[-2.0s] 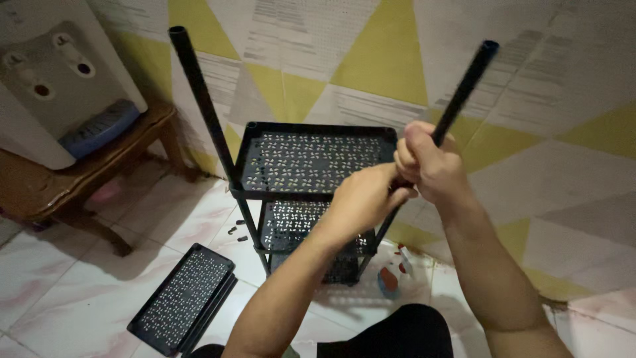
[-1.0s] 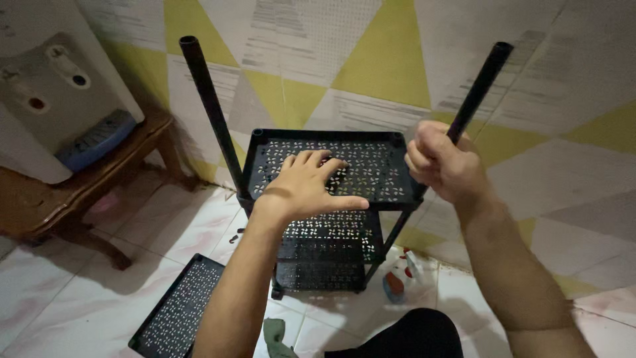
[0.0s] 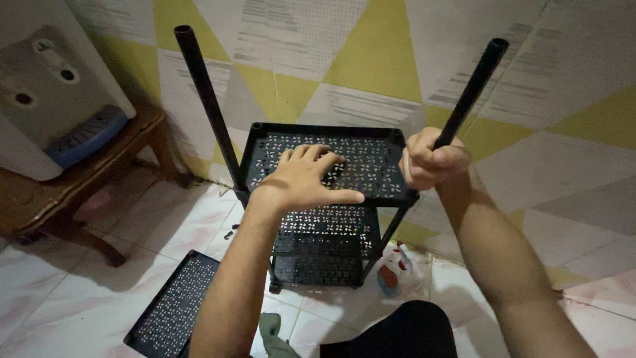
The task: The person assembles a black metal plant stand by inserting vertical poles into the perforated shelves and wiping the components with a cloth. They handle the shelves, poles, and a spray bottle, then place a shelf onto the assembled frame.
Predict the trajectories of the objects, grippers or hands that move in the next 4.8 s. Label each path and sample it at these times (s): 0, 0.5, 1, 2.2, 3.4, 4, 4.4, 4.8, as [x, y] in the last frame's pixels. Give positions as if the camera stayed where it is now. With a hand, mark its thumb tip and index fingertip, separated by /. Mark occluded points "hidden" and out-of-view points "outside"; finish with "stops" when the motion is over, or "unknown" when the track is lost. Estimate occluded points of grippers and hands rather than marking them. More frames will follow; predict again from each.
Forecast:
left hand: [362, 205]/[336, 159] [359, 202]/[334, 157] [360, 201]/[332, 158] [360, 209]/[335, 162] [364, 205]/[341, 160] [352, 192]/[329, 153] [352, 191]/[332, 150] [356, 196]/[335, 159]
right hand: [447, 154]/[452, 161] [431, 123]/[427, 141] [441, 108]/[444, 114] [417, 133]/[417, 155] [426, 116]/[432, 141] [456, 52]/[466, 90] [417, 135]/[429, 151] [409, 121]/[416, 149]

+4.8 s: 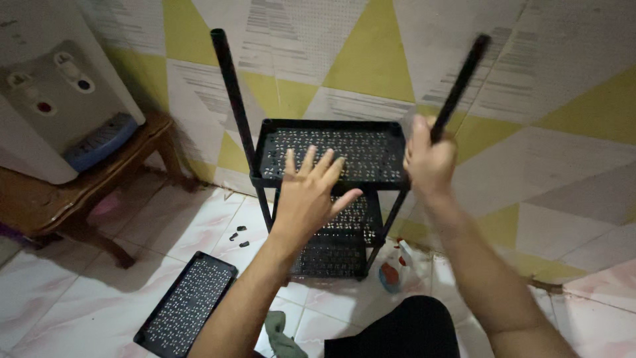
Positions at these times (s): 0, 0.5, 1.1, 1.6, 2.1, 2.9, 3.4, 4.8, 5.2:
black pole: [449, 107] [445, 106] [450, 102] [452, 105] [446, 104] [442, 94] stops
left hand: [360, 193]/[338, 159] [357, 195]/[336, 161] [358, 190]/[337, 159] [358, 190]/[338, 159] [357, 188]/[335, 158] [357, 185]/[326, 158] [357, 187]/[324, 172] stops
right hand: [406, 122]/[414, 147] [442, 109]/[448, 127] [445, 96]/[452, 117] [439, 90]/[441, 111] [413, 125]/[418, 147] [404, 111]/[413, 131] [402, 109]/[412, 132] [412, 101]/[415, 120] [414, 132]/[429, 146]

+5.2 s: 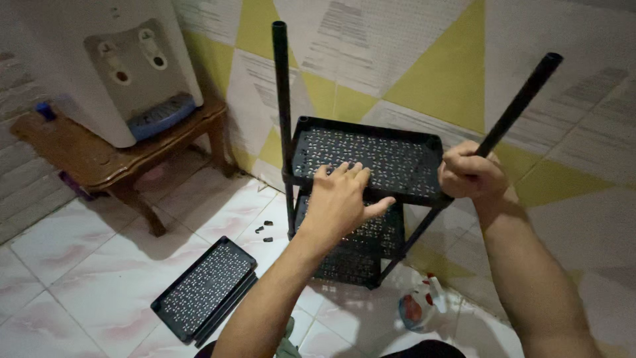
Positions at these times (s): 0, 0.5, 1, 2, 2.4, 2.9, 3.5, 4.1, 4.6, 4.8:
black pole: [501, 127] [499, 115] [513, 100] [497, 123] [504, 134] [506, 141] [516, 140] [515, 136] [520, 137] [520, 143]
right hand: [463, 157]/[478, 176] [456, 135]/[456, 153] [473, 99]/[479, 122] [459, 142]/[460, 156] [540, 65]/[529, 113] [510, 97]/[516, 127] [466, 163]/[474, 178] [482, 144]/[486, 153] [478, 143]/[473, 159] [484, 153]/[484, 165]

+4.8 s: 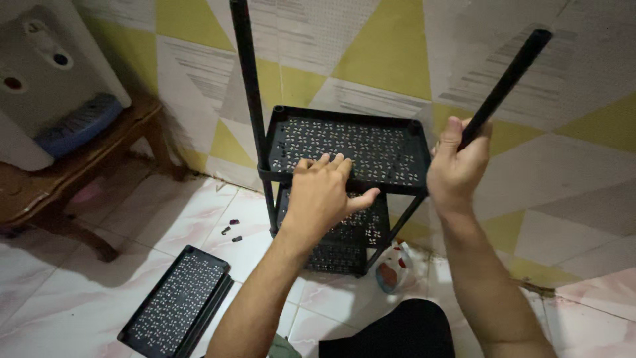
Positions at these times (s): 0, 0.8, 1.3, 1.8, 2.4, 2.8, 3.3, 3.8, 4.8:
black tiered shelf rack: [340, 191] [340, 191] [339, 183] [340, 206] [329, 232] [328, 226] [309, 236] [307, 200] [333, 211]
black pole: [487, 109] [492, 93] [486, 90] [477, 114] [379, 157] [353, 153] [221, 167] [215, 120] hidden
left hand: [375, 193]/[343, 166] [329, 147]/[316, 135] [256, 93]/[276, 111] [267, 155]/[267, 141] [248, 155]/[242, 145] [335, 263]/[325, 239] [253, 242]/[233, 231] [313, 280]/[296, 267] [264, 254]/[252, 241]
right hand: [455, 124]/[455, 135] [475, 82]/[472, 95] [494, 94]/[465, 120] [456, 156]/[408, 160] [409, 215]/[406, 199] [402, 194]/[397, 188] [366, 246]/[353, 227] [363, 155]/[364, 141] [399, 233]/[409, 219]

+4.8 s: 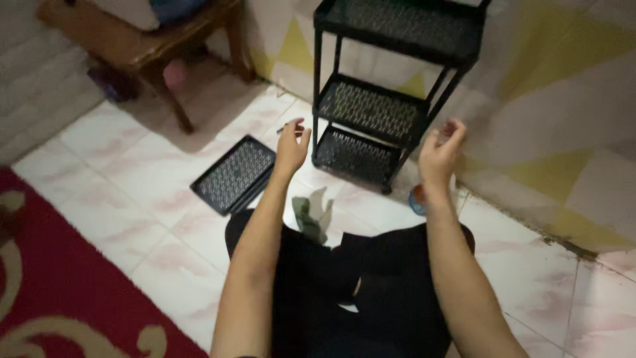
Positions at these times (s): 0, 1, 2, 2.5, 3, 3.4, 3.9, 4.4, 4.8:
black pole: [254, 197] [268, 187] [286, 162] [295, 163] [294, 162] [287, 166] [276, 165] [279, 159] [311, 173]
spray bottle: [420, 199] [420, 199] [419, 190] [328, 203] [328, 173] [348, 193] [372, 184] stops
green cloth: [307, 219] [307, 219] [307, 219] [307, 219] [307, 219] [307, 219] [307, 219] [306, 213] [297, 200]
left hand: [309, 129]/[301, 118] [261, 186]/[261, 187] [273, 184]/[283, 178] [271, 182]/[292, 181] [270, 180]/[293, 180] [265, 181]/[290, 181] [278, 197]/[280, 179] [282, 191]/[285, 182] [303, 206]/[291, 193]
right hand: [435, 128]/[448, 116] [329, 197]/[330, 188] [410, 185]/[421, 170] [294, 192]/[293, 190] [300, 155]/[304, 155] [340, 178]/[345, 167] [379, 173]/[394, 160] [305, 219]/[304, 214] [300, 192]/[297, 188]

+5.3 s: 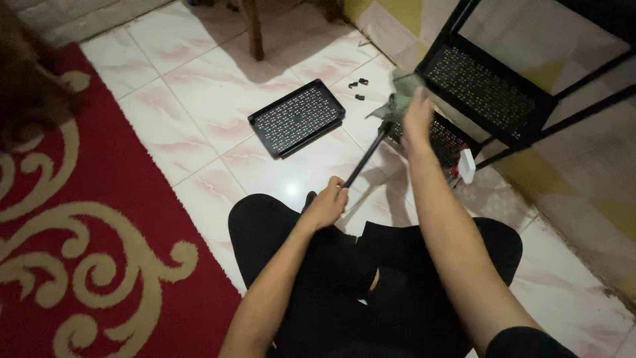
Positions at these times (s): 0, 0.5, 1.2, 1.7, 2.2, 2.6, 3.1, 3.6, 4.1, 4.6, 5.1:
black pole: [368, 155] [360, 165] [379, 162] [353, 147] [360, 169] [348, 154] [366, 172] [358, 157] [366, 164] [361, 173] [353, 153]
green cloth: [399, 99] [341, 178] [336, 184] [395, 107] [370, 150] [403, 138] [342, 179] [371, 178] [348, 177] [363, 158] [344, 168]
left hand: [346, 189]/[342, 185] [327, 188]/[328, 187] [340, 188]/[342, 188] [331, 176]/[338, 179] [351, 191]/[350, 185] [325, 173]/[325, 180] [329, 177]/[330, 189] [338, 183]/[337, 185] [350, 194]/[352, 195] [345, 199]/[344, 207] [343, 189]/[344, 192]
right hand: [420, 84]/[421, 91] [357, 177]/[337, 166] [343, 188]/[342, 184] [403, 123]/[403, 121] [370, 147]/[367, 146] [376, 170]/[390, 148] [345, 183]/[342, 175] [386, 172]/[379, 169] [364, 164]/[353, 164] [366, 147]/[357, 155] [370, 149]/[359, 154]

